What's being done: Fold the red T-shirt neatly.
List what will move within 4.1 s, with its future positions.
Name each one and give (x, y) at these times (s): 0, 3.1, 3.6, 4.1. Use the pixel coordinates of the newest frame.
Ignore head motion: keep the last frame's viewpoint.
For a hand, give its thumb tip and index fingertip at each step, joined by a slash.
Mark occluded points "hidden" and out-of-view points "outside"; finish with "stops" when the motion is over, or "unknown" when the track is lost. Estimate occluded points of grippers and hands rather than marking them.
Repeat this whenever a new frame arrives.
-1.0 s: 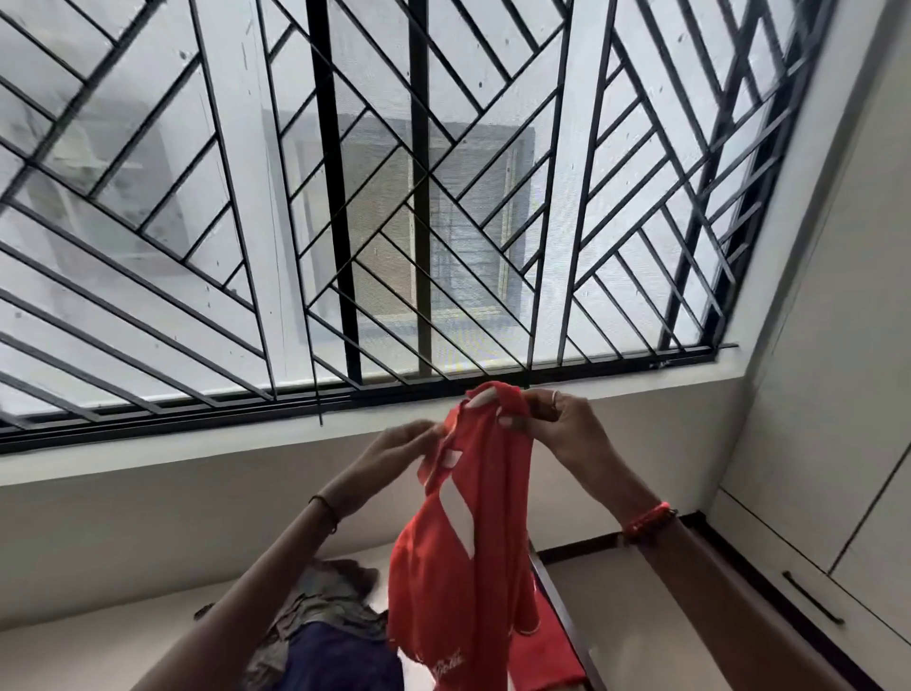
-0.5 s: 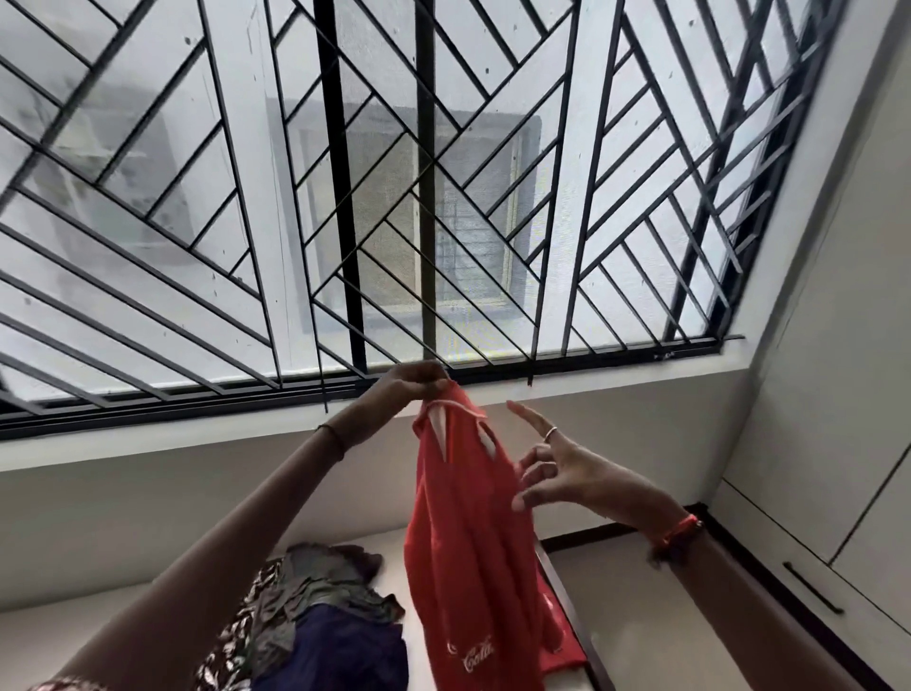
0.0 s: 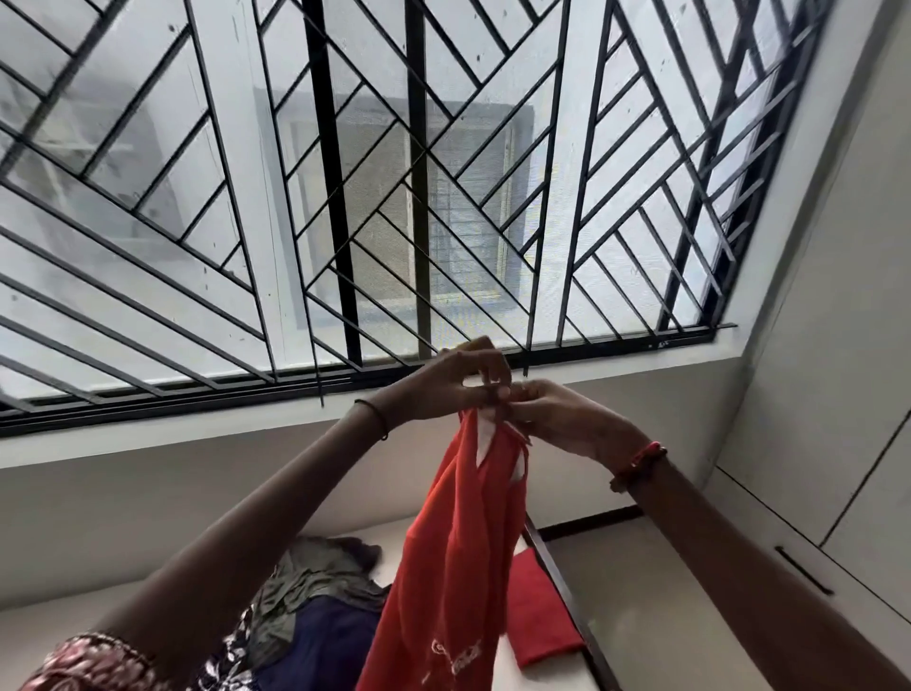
red polo T-shirt: (453, 563) (470, 492) (463, 480) (480, 491)
left hand: (507, 390)/(504, 391) (423, 340)/(410, 339) (414, 321)/(406, 322) (467, 347)/(449, 339)
right hand: (492, 419)/(483, 422) (544, 329)/(513, 309) (529, 334)/(524, 298) (479, 350)/(497, 340)

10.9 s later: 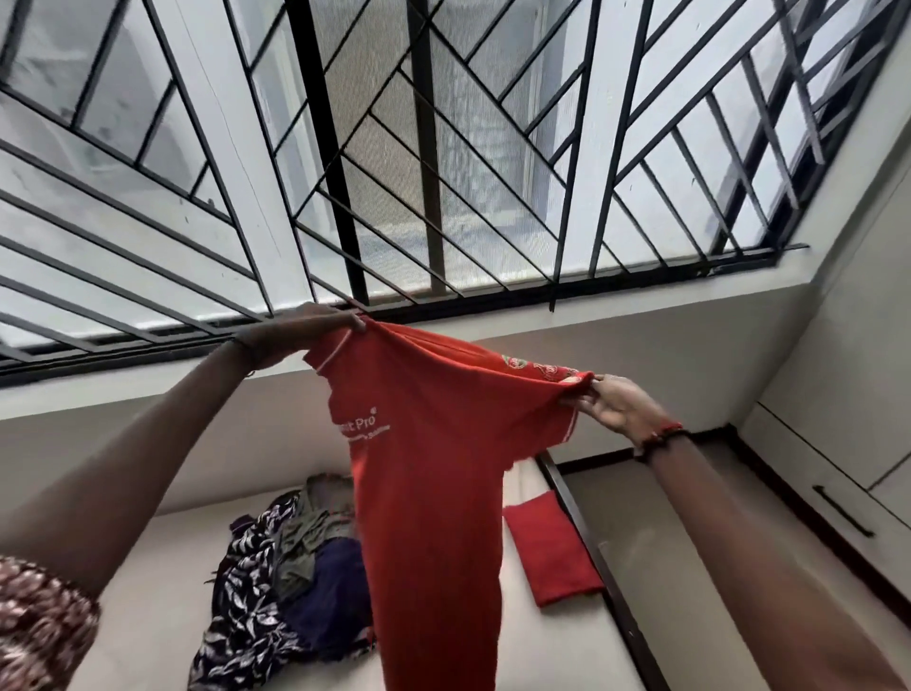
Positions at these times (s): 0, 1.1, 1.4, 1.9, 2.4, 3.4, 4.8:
red polo T-shirt: (431, 499) (466, 588) (464, 645) (462, 649) (465, 640) (439, 616) (451, 624)
left hand: (372, 329)/(365, 338) outside outside outside outside outside outside
right hand: (590, 389)/(571, 383) (575, 647)/(568, 644) outside outside outside (455, 620)/(455, 621) outside

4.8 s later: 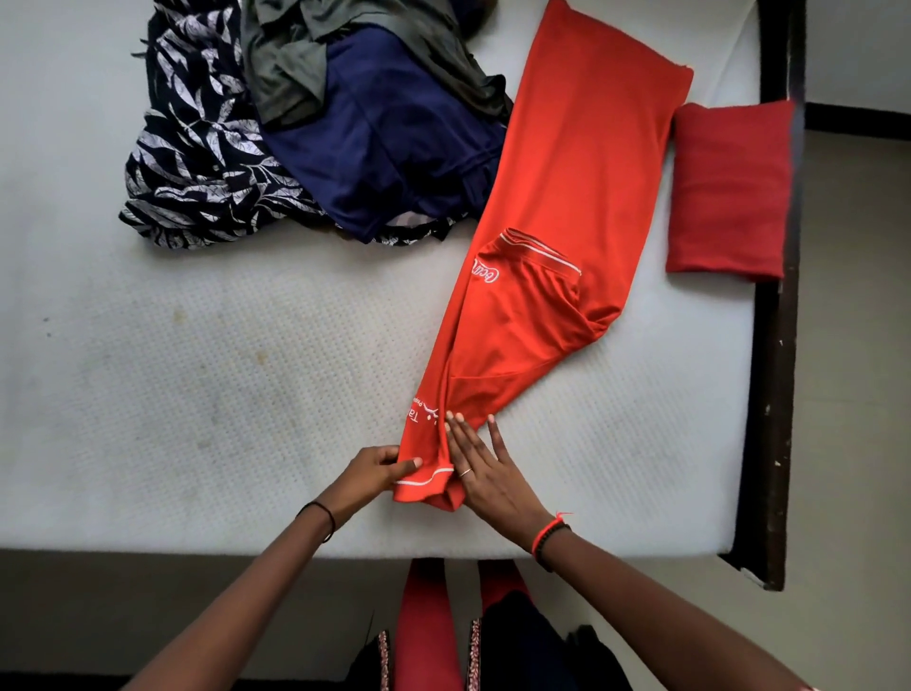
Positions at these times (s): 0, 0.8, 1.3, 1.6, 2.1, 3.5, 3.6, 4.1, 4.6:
red polo T-shirt: (548, 249) (536, 318) (551, 282) (550, 281) (551, 272) (542, 326) (541, 323) (538, 317) (539, 312)
left hand: (422, 462)/(428, 461) (418, 444)/(416, 473) (462, 332)/(480, 383) (480, 390)/(481, 387) (473, 432)/(476, 370) (465, 359)/(475, 377) (477, 341)/(480, 364) (478, 369)/(456, 389) (522, 448)/(512, 360)
right hand: (464, 470)/(449, 423) (481, 554)/(455, 535) (511, 371)/(499, 363) (516, 356)/(518, 350) (505, 405)/(531, 348) (571, 407)/(569, 412) (573, 382)/(575, 390) (547, 372)/(527, 352) (503, 448)/(517, 380)

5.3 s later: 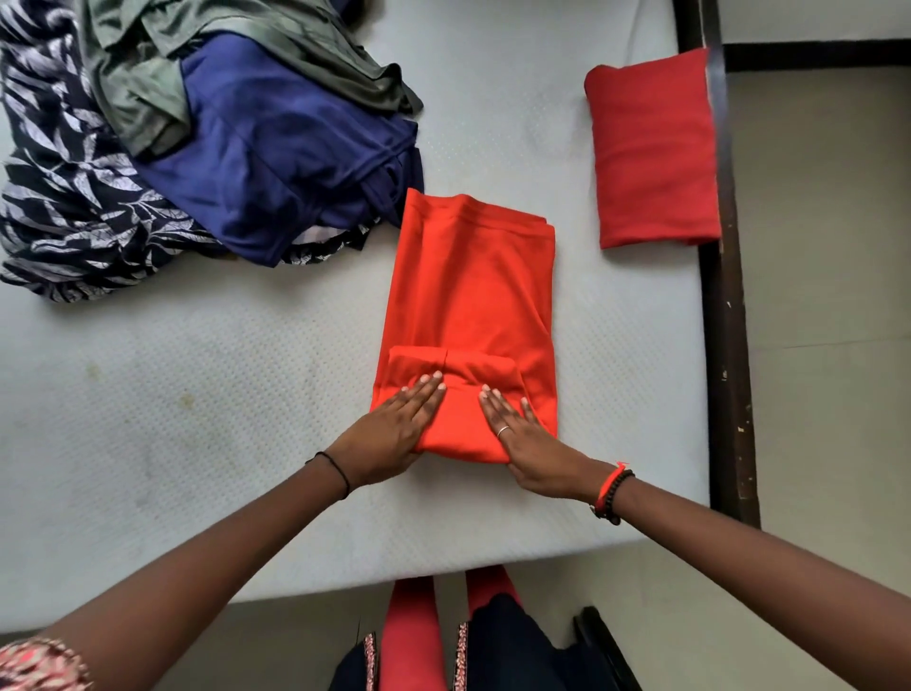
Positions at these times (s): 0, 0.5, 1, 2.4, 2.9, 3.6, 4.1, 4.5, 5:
red polo T-shirt: (467, 328) (476, 365) (473, 346) (469, 344) (471, 325) (668, 155) (675, 129) (676, 133) (667, 142)
left hand: (420, 444)/(433, 390) (428, 381)/(408, 367) (426, 268)/(420, 259) (449, 355)/(451, 361) (451, 312)/(470, 305) (659, 119)/(669, 126) (669, 120)/(657, 98) (675, 150)/(631, 77) (641, 200)/(664, 135)
right hand: (518, 450)/(485, 391) (550, 395)/(526, 389) (547, 297)/(521, 286) (450, 314)/(468, 282) (469, 284)/(486, 301) (730, 132)/(708, 131) (722, 119)/(727, 108) (730, 114)/(790, 43) (710, 154)/(731, 88)

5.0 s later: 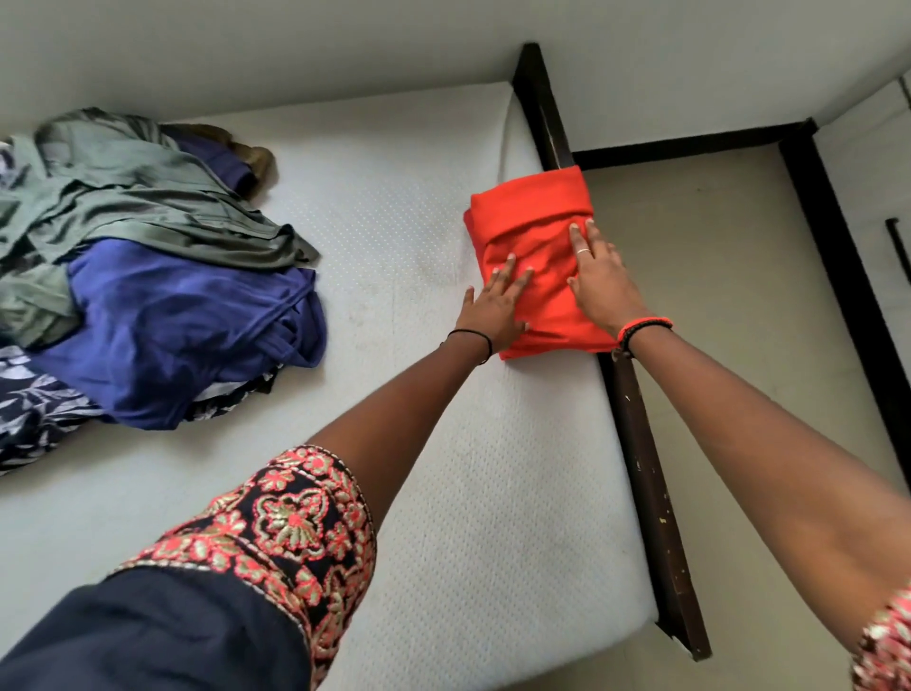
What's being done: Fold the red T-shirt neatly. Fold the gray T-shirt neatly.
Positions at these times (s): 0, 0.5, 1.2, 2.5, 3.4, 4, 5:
gray T-shirt: (142, 199) (142, 199) (158, 180) outside outside outside outside
left hand: (520, 323)/(530, 266) (256, 338)/(282, 329) (54, 207)/(52, 209) unknown
right hand: (575, 275)/(580, 222) (463, 353)/(457, 326) (145, 245)/(122, 215) unknown

